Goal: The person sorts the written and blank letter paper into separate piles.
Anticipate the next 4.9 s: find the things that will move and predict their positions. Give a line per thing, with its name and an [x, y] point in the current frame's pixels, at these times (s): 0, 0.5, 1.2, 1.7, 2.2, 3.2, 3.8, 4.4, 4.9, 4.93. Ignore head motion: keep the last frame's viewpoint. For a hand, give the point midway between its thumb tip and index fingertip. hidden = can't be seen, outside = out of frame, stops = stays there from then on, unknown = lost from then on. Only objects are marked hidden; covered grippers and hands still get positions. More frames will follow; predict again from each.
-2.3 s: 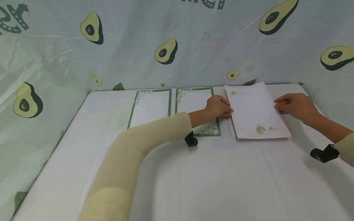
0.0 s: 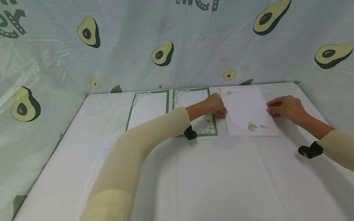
left hand: [224, 110] [196, 105] [165, 108] [169, 110] [169, 110] [170, 110] [171, 109] stops
right hand: [267, 108] [262, 102] [221, 110] [211, 112] stops

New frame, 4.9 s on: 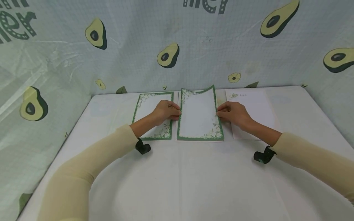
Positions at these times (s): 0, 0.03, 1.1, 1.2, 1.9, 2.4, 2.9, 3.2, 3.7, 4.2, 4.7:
green-bordered letter paper: [199, 115] [199, 115] [195, 107] [195, 108] [195, 107] [197, 110] [194, 109] [194, 108] [191, 108] [187, 108] [185, 108]
left hand: [178, 110] [178, 110] [171, 108] [171, 108] [174, 101] [175, 102] [170, 102] [169, 102] [166, 102] [163, 102] [161, 103]
right hand: [215, 112] [215, 112] [213, 106] [214, 106] [213, 103] [216, 105] [214, 104] [214, 102] [211, 102] [208, 103] [206, 102]

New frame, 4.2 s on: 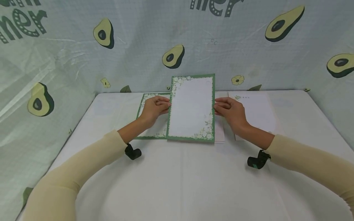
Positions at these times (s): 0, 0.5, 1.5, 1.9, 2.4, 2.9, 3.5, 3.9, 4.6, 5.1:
green-bordered letter paper: [191, 108] [189, 109] [183, 111] [180, 112] [175, 111] [175, 110] [173, 110] [172, 110] [168, 109] [161, 109]
left hand: [167, 102] [165, 103] [160, 105] [157, 106] [152, 105] [152, 106] [149, 105] [148, 105] [144, 103] [139, 103]
right hand: [212, 104] [210, 103] [204, 106] [200, 106] [194, 105] [194, 104] [192, 104] [191, 104] [187, 103] [180, 102]

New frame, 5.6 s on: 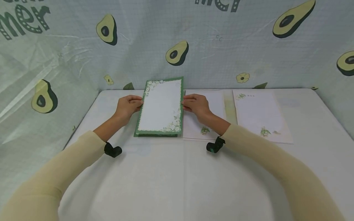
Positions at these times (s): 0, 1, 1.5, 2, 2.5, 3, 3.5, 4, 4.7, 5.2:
left hand: [140, 100] [140, 103] [142, 104] [142, 106] [142, 106] [153, 106] [166, 111] [177, 113] [180, 114] [180, 115]
right hand: [180, 100] [177, 103] [178, 103] [178, 105] [180, 103] [199, 108] [226, 110] [227, 112] [224, 115] [224, 115]

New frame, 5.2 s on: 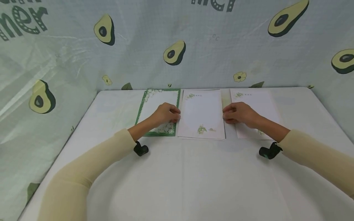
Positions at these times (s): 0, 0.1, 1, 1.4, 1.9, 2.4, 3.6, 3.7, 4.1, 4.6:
pink floral letter paper: [201, 114] [202, 113] [202, 112] [202, 111] [204, 104] [205, 103] [210, 99] [211, 99] [214, 98] [219, 98]
left hand: [178, 114] [178, 114] [180, 112] [180, 112] [180, 108] [181, 107] [185, 105] [185, 105] [188, 105] [193, 105]
right hand: [221, 114] [221, 114] [218, 108] [220, 109] [223, 105] [224, 104] [230, 101] [230, 101] [234, 101] [240, 102]

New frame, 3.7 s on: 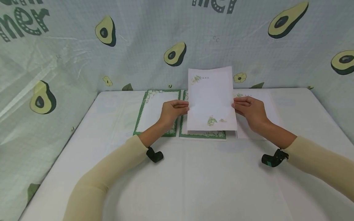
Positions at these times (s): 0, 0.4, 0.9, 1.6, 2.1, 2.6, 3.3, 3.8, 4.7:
pink floral letter paper: [211, 99] [214, 99] [219, 99] [230, 97] [239, 96] [248, 98] [259, 100] [266, 102] [265, 107]
left hand: [186, 105] [189, 106] [194, 106] [202, 105] [211, 104] [218, 104] [229, 105] [236, 106] [237, 111]
right hand: [231, 102] [234, 101] [240, 103] [251, 102] [261, 103] [271, 105] [283, 107] [290, 107] [285, 111]

